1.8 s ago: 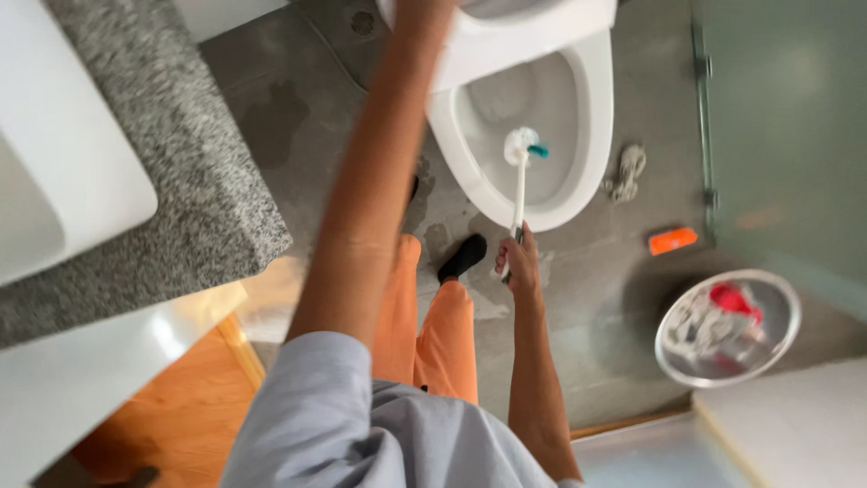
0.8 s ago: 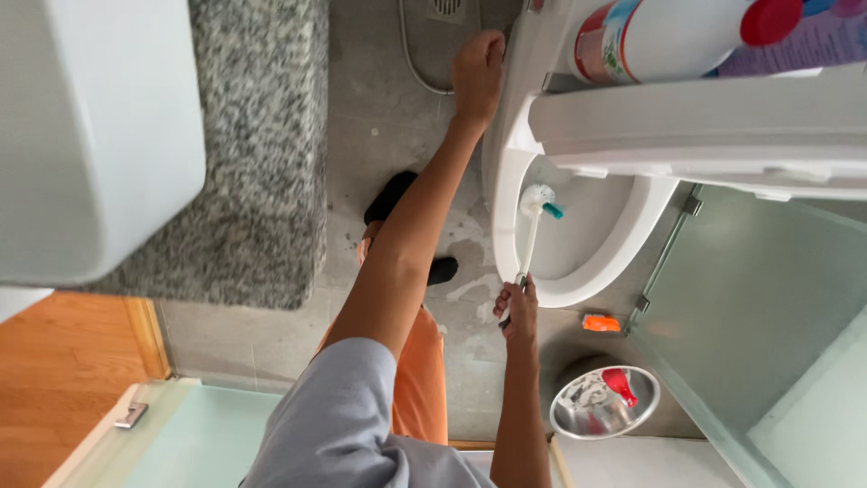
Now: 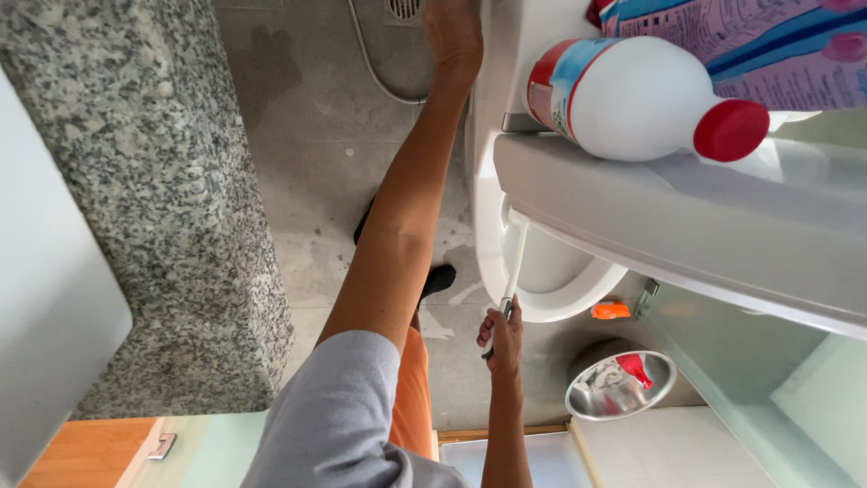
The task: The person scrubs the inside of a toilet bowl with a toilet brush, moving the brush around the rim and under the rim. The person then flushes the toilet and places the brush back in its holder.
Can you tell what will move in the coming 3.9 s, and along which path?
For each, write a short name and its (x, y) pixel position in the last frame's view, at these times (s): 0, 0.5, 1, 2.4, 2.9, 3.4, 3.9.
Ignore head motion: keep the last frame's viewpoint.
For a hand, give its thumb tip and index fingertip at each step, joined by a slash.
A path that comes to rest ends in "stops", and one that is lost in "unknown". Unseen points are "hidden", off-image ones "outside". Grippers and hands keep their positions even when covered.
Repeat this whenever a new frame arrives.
white toilet brush: (515, 271) (527, 277) (542, 294) (549, 298) stops
right hand: (492, 313)/(511, 291) (496, 329)/(517, 307) (508, 344)/(530, 320) (511, 338)/(532, 314) (510, 330)/(528, 307) stops

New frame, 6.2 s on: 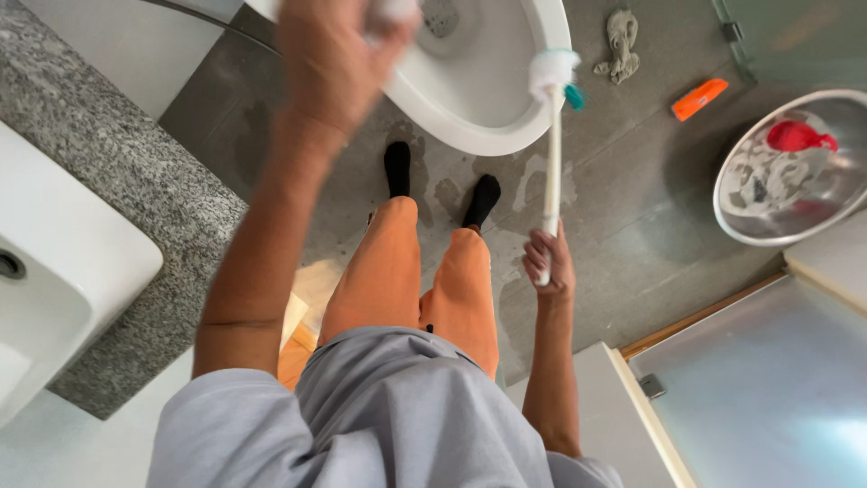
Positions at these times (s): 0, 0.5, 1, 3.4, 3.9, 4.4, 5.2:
white toilet brush: (554, 163) (695, 213) (736, 181) hidden hidden hidden hidden
white toilet seat: hidden (500, 60) (495, 68) (439, 104) stops
right hand: (547, 233)/(551, 206) (655, 284)/(661, 250) (688, 269)/(692, 230) (474, 200)/(486, 191) (476, 197)/(486, 185) (478, 193)/(486, 183) outside

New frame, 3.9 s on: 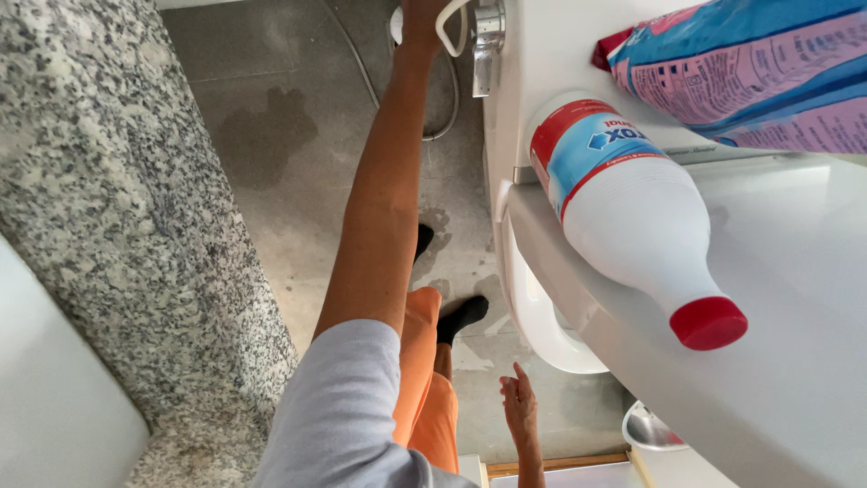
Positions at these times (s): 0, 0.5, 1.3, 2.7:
right hand: (507, 378)/(514, 362) (510, 376)/(515, 360) (753, 469)/(774, 479) outside

